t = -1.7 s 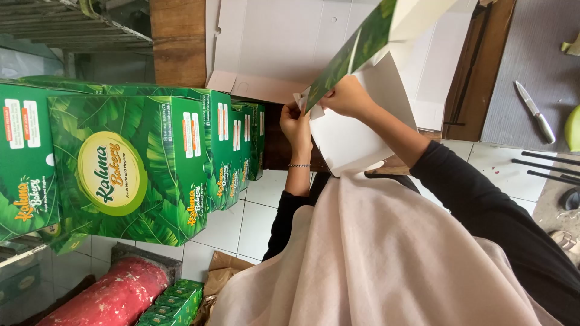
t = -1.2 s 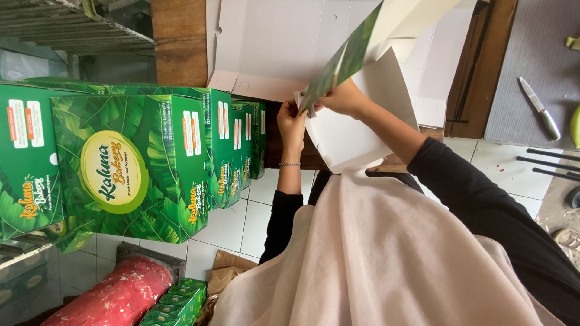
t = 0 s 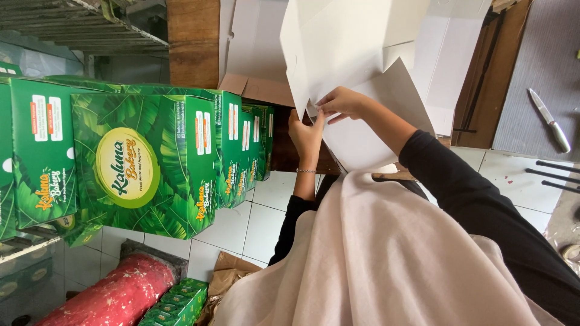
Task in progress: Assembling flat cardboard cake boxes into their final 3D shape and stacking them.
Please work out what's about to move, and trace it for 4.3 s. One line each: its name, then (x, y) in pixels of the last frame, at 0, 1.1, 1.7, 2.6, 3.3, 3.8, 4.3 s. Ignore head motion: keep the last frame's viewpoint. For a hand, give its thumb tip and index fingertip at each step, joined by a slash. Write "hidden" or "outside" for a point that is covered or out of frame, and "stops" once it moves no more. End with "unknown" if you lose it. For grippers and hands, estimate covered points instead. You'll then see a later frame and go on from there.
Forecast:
green Kaluna Bakery cardboard cake box: (361, 80) (378, 76) (364, 78) (338, 62) (327, 62) (327, 68) (323, 64)
left hand: (325, 110)/(306, 107) (326, 105)/(318, 101) (320, 101)/(309, 98) (394, 70)/(370, 73) (396, 78)/(382, 46) (359, 74)/(357, 58) (372, 85)/(372, 65)
right hand: (319, 111)/(318, 108) (322, 104)/(322, 97) (400, 96)/(404, 88) (393, 92)/(394, 88) (381, 107)/(379, 95) (394, 94)/(397, 88) (389, 79)/(386, 86)

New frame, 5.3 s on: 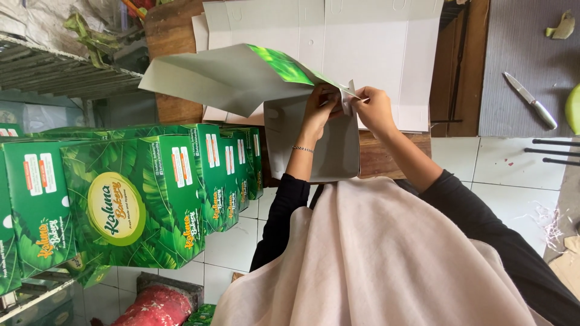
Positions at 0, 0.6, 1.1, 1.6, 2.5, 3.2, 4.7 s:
green Kaluna Bakery cardboard cake box: (295, 95) (298, 87) (299, 86) (303, 88) (356, 77) (373, 82) (405, 84)
left hand: (337, 93)/(335, 89) (344, 98)/(343, 90) (341, 98)/(341, 88) (350, 99)/(349, 97) (291, 63)/(248, 37) (356, 91)/(351, 73) (346, 81)/(335, 61)
right hand: (349, 99)/(351, 100) (351, 103)/(356, 101) (348, 106)/(354, 94) (357, 100)/(365, 98) (404, 84)/(409, 81) (376, 64)/(384, 59) (356, 76)/(362, 57)

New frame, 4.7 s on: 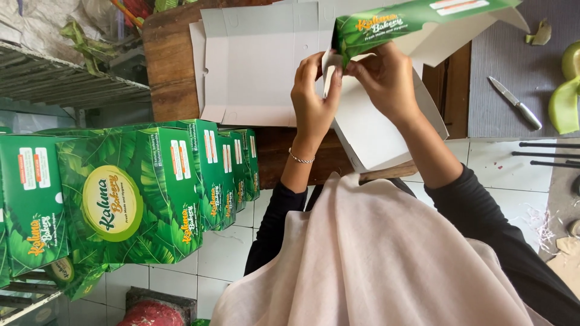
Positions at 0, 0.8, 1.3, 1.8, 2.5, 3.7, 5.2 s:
green Kaluna Bakery cardboard cake box: (399, 72) (389, 69) (358, 75) (324, 83) (304, 84) (304, 81) (318, 74)
left hand: (341, 72)/(330, 53) (328, 77)/(318, 63) (286, 68)/(278, 66) (274, 61)/(256, 50) (305, 75)/(298, 70) (320, 77)/(314, 59) (285, 79)/(267, 56)
right hand: (350, 67)/(356, 48) (331, 70)/(337, 58) (346, 58)/(343, 62) (385, 79)/(376, 50) (344, 74)/(344, 72) (343, 75)/(347, 67) (381, 27)/(395, 29)

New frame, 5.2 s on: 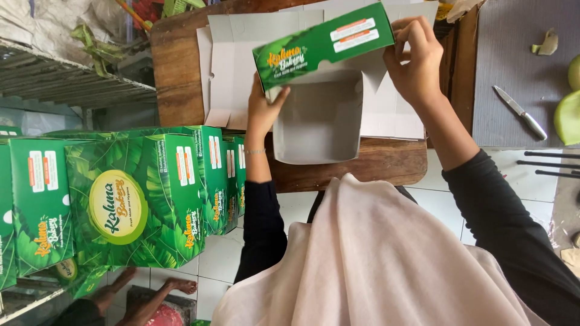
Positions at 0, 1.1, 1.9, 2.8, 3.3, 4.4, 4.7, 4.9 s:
green Kaluna Bakery cardboard cake box: (322, 86) (342, 121) (338, 121) (346, 137) (346, 123) (290, 114) (211, 154) (123, 214)
left hand: (289, 90)/(272, 67) (282, 136)/(281, 112) (300, 131)/(282, 131) (324, 158)/(297, 142) (317, 148)/(293, 128) (276, 192)/(208, 154) (215, 238)/(130, 225) (138, 304)/(80, 294)
right hand: (385, 42)/(399, 45) (392, 100)/(368, 84) (378, 125)/(390, 117) (379, 135)/(392, 140) (379, 127)/(385, 126) (361, 107)/(349, 76) (285, 124)/(258, 78) (213, 175)/(160, 141)

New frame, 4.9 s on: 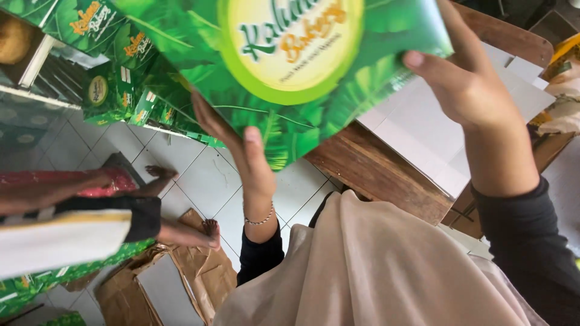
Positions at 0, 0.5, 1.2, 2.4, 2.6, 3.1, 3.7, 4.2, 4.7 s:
green Kaluna Bakery cardboard cake box: (295, 45) (194, 76) (196, 79) (192, 52) stops
cardboard cake box blank with white inside: (432, 75) (432, 75) (432, 75) (432, 75) (432, 75) (431, 82) (433, 82) (469, 72) outside
left hand: (252, 131)/(200, 89) (157, 134)/(138, 124) (144, 132)/(137, 113) (368, 137)/(374, 132) (369, 140)/(375, 137) (366, 142)/(372, 140) (394, 141)/(408, 131) (391, 155)/(411, 142) (416, 157)/(428, 139)
right hand: (411, 65)/outside (251, 40)/(247, 16) (251, 27)/(248, 28) (427, 154)/(438, 135) (424, 158)/(435, 138) (443, 147)/(443, 140) (462, 123)/(462, 128) (533, 84)/(529, 91) outside

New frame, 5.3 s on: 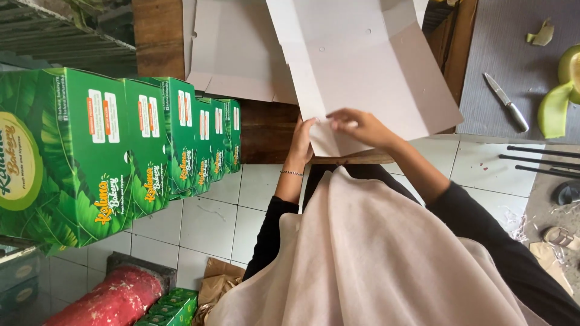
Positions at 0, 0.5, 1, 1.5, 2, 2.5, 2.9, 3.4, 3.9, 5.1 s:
cardboard cake box blank with white inside: (358, 54) (352, 55) (345, 58) (348, 61) (349, 62) (331, 63) (329, 61) (309, 58) (299, 59) (300, 59)
left hand: (316, 118)/(308, 107) (314, 125)/(308, 120) (326, 133)/(312, 127) (338, 140)/(318, 126) (321, 141)/(313, 130) (287, 126)/(277, 114) (367, 148)/(363, 130) (325, 115)/(319, 120) (314, 119)/(314, 112) (336, 124)/(333, 112)
right hand: (332, 125)/(328, 117) (344, 142)/(347, 138) (338, 141)/(338, 130) (337, 136)/(336, 129) (326, 135)/(323, 132) (363, 105)/(363, 92) (383, 124)/(384, 121) (346, 125)/(346, 125) (335, 117)/(333, 121) (338, 129)/(352, 123)

